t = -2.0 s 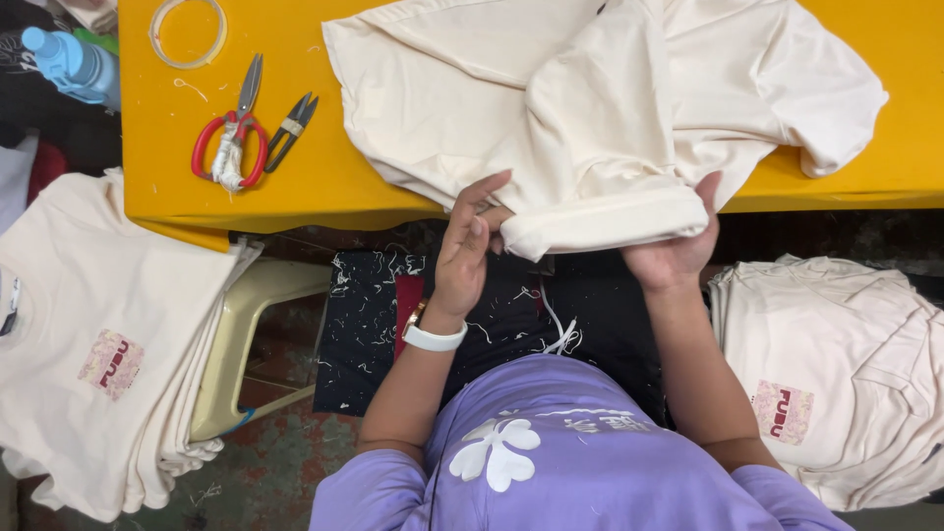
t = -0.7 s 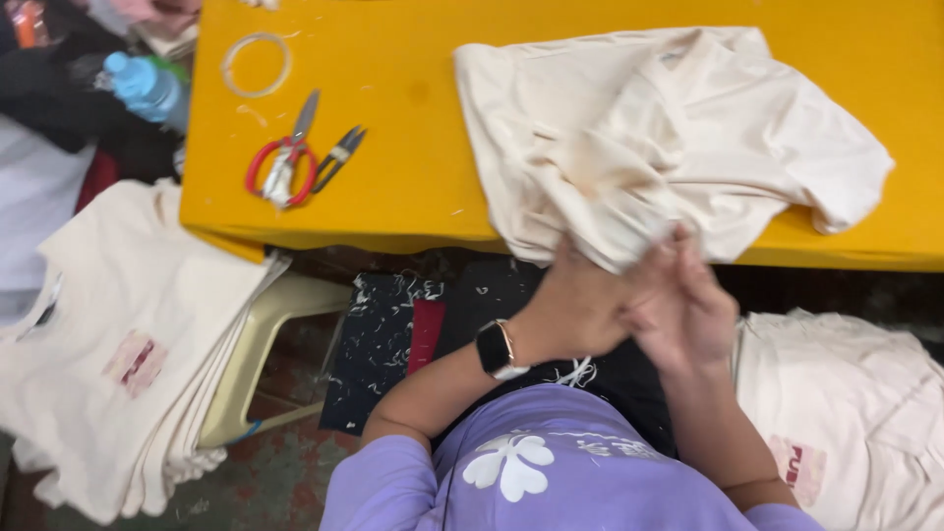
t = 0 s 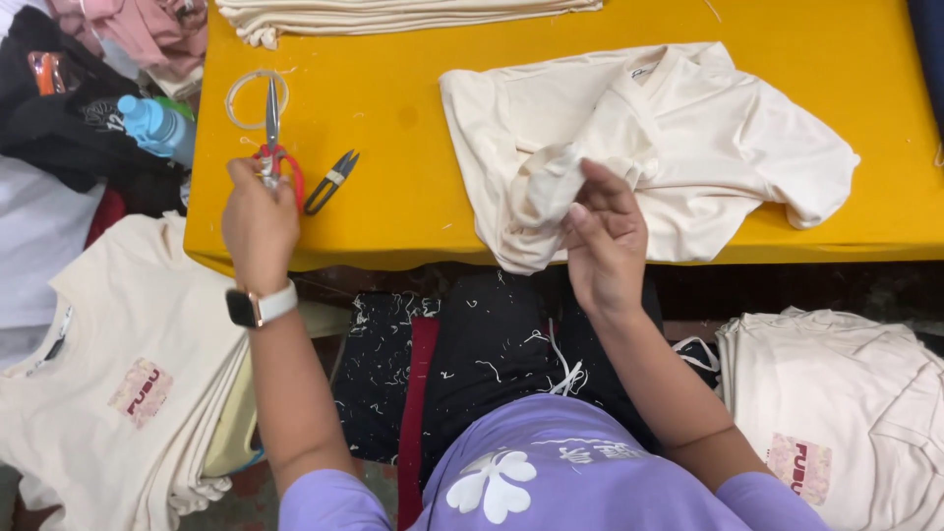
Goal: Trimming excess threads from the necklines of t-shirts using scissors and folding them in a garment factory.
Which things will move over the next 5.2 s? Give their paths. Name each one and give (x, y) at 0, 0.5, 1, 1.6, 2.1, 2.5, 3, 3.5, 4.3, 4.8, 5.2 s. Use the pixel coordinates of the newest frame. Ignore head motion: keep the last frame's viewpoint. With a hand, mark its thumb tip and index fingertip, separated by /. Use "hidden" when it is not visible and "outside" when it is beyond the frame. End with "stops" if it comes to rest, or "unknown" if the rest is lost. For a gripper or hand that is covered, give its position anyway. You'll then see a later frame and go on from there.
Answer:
red-handled scissors: (273, 155) (466, 188) (496, 203) (515, 195) (494, 196) (455, 235) (465, 236) (488, 192) (488, 216) (479, 219) (481, 225)
left hand: (284, 182)/(258, 172) (501, 212)/(471, 197) (492, 230)/(484, 206) (511, 223)/(505, 194) (509, 230)/(493, 201) (424, 260)/(442, 223) (427, 259)/(443, 235) (519, 220)/(503, 193) (510, 235)/(489, 222) (516, 240)/(487, 226) (513, 246)/(489, 226)
right hand: (575, 209)/(596, 165) (526, 217)/(537, 185) (515, 225)/(532, 186) (525, 233)/(542, 189) (535, 232)/(550, 186) (534, 233)/(554, 180) (535, 235)/(555, 184) (534, 236)/(554, 184) (530, 252)/(548, 200) stops

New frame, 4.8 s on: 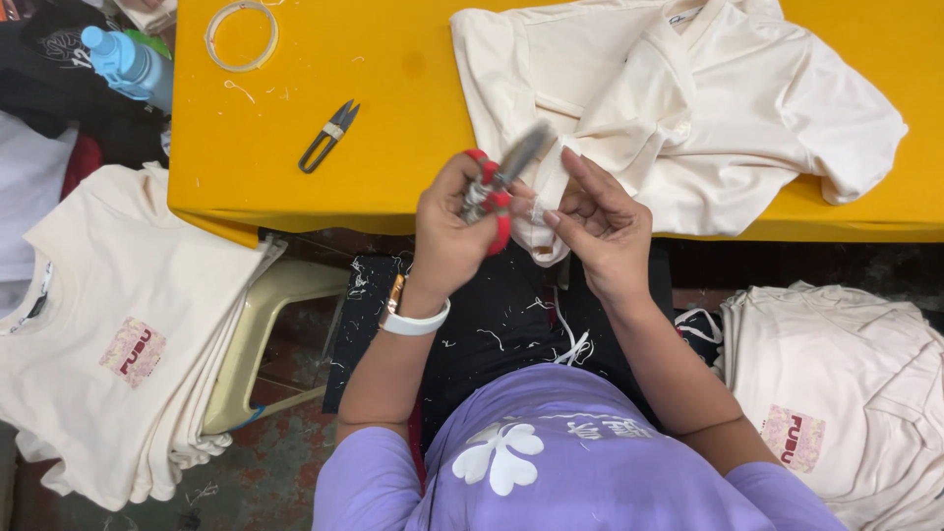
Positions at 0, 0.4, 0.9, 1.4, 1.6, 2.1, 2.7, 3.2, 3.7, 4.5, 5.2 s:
red-handled scissors: (499, 183) (501, 189) (525, 197) (501, 191) (469, 189) (507, 251) (522, 251) (526, 253) (530, 253) (541, 248) (538, 197)
left hand: (538, 208)/(506, 191) (535, 214)/(510, 191) (518, 212)/(513, 200) (527, 209)/(507, 197) (504, 209)/(488, 179) (492, 290)/(499, 240) (505, 290)/(510, 250) (511, 291)/(517, 254) (511, 293)/(519, 257) (526, 291)/(533, 255) (548, 228)/(542, 195)
right hand: (545, 215)/(572, 157) (547, 221)/(575, 160) (546, 224)/(569, 165) (546, 224)/(572, 163) (555, 218)/(582, 156) (555, 214)/(599, 143) (561, 217)/(606, 156) (566, 218)/(609, 158) (577, 210)/(610, 163) (574, 217)/(607, 162) (563, 221)/(595, 157)

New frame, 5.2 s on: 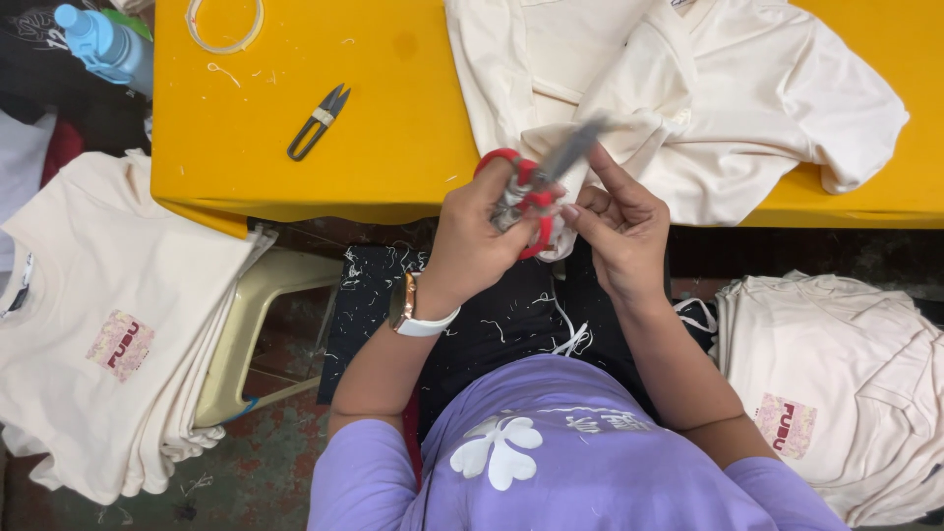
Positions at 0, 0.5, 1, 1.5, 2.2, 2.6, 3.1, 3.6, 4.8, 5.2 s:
red-handled scissors: (537, 184) (539, 183) (495, 173) (511, 186) (507, 176) (459, 226) (450, 188) (541, 204) (543, 195) (496, 228)
left hand: (547, 217)/(541, 182) (539, 207)/(537, 180) (532, 195)/(516, 169) (523, 217)/(517, 188) (512, 214)/(518, 179) (415, 254)/(441, 215) (473, 220)/(461, 196) (535, 216)/(532, 193) (554, 218)/(542, 194) (475, 249)/(479, 216)
right hand: (561, 210)/(595, 142) (568, 208)/(584, 159) (568, 207)/(584, 157) (562, 211)/(580, 155) (552, 222)/(573, 165) (549, 214)/(576, 146) (572, 199)/(594, 135) (567, 208)/(592, 145) (569, 205)/(598, 150) (571, 203)/(614, 129)

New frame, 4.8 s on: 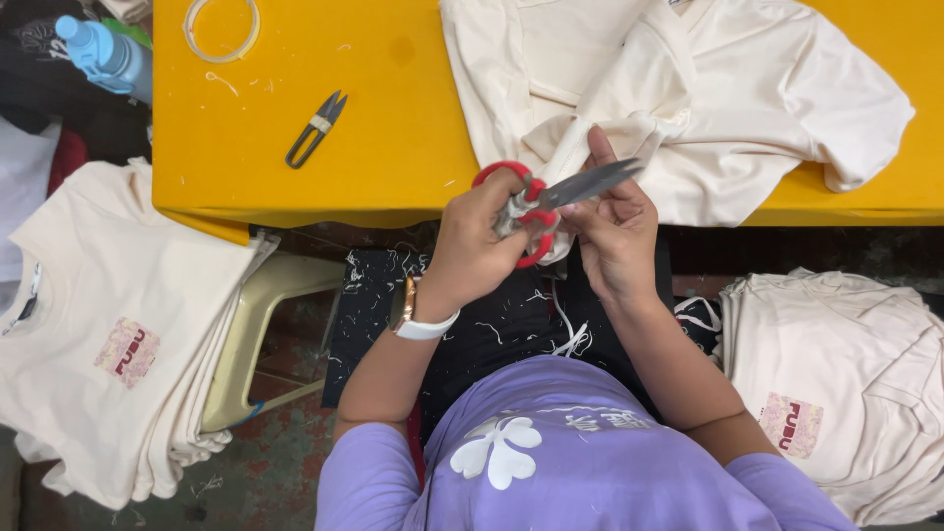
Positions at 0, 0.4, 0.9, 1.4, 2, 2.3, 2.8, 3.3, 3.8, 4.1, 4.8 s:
cream t-shirt: (661, 89) (661, 90) (661, 90) (652, 97) (653, 105) (651, 110) (653, 110) (665, 109) stops
red-handled scissors: (537, 201) (492, 233) (483, 228) (518, 265) (516, 281) (530, 281) (555, 259) (554, 235) (569, 250) (560, 257) (584, 267)
left hand: (549, 223)/(535, 199) (471, 254)/(475, 221) (493, 243)/(485, 226) (522, 283)/(515, 268) (530, 291)/(515, 281) (543, 298)/(531, 281) (589, 276)/(564, 262) (586, 256)/(569, 242) (593, 273)/(575, 255) (579, 286)/(559, 254) (560, 302)/(569, 269)
right hand: (566, 208)/(594, 152) (567, 207)/(609, 131) (564, 213)/(618, 142) (679, 201)/(705, 134) (583, 224)/(608, 207) (575, 229)/(606, 207) (612, 278)/(685, 173) (696, 230)/(777, 127) (651, 218)/(709, 164) (639, 225)/(698, 182) (642, 239)/(693, 185)

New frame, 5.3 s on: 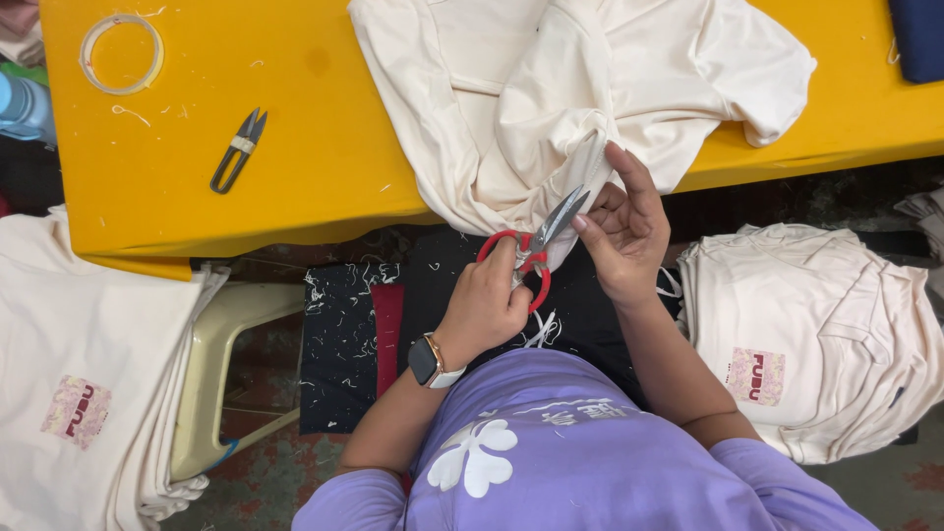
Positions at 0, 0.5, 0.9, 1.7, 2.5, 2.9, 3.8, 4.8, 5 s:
red-handled scissors: (533, 249) (535, 246) (535, 245) (540, 246) (544, 243) (518, 246) (515, 247) (523, 252) (501, 230)
left hand: (516, 288)/(521, 255) (519, 285)/(523, 256) (520, 288)/(522, 256) (527, 289)/(530, 258) (531, 287)/(542, 260) (514, 289)/(520, 256) (514, 287)/(527, 248) (553, 276)/(534, 252) (536, 247)/(519, 230)
right hand: (573, 213)/(618, 147) (570, 216)/(610, 153) (572, 212)/(601, 156) (570, 214)/(605, 152) (568, 215)/(602, 150) (574, 215)/(612, 142) (567, 216)/(611, 147) (605, 193)/(643, 122) (584, 190)/(607, 140)

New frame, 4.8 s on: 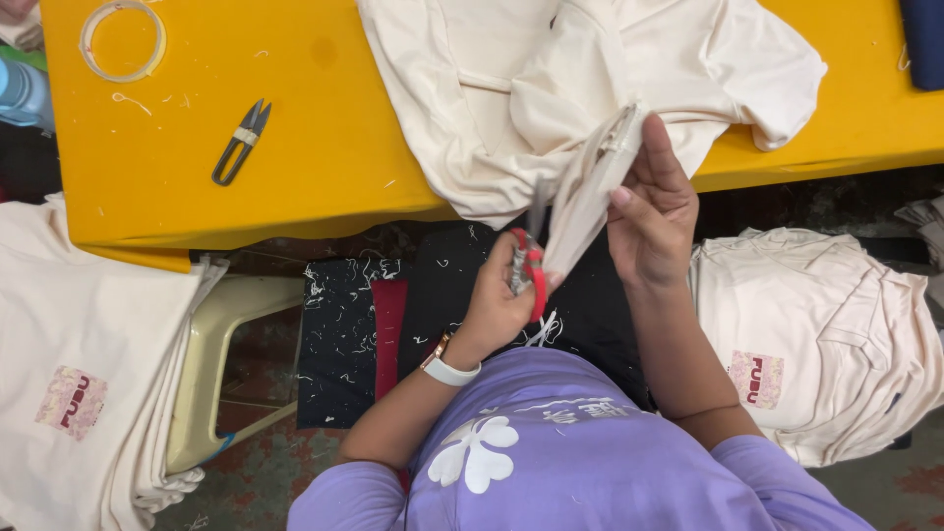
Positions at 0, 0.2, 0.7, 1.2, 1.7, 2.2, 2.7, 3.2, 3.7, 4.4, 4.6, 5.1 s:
red-handled scissors: (528, 251) (507, 228) (507, 234) (503, 256) (518, 245) (521, 246) (526, 245) (528, 246) (534, 242) (536, 235) (535, 236) (521, 240)
left hand: (558, 275)/(539, 252) (542, 247)/(525, 228) (540, 251)/(522, 231) (495, 289)/(494, 262) (506, 281)/(508, 252) (511, 286)/(511, 254) (516, 285)/(520, 258) (519, 285)/(524, 261) (523, 283)/(531, 253) (523, 281)/(528, 247) (523, 278)/(529, 246) (511, 284)/(508, 248)
right hand: (613, 194)/(653, 122) (592, 190)/(616, 140) (566, 205)/(578, 170) (558, 211)/(592, 145) (551, 216)/(591, 151) (566, 207)/(601, 148) (557, 208)/(600, 142) (576, 202)/(607, 155) (562, 214)/(598, 153) (559, 220)/(594, 160) (560, 223)/(591, 161) (557, 232)/(590, 165)

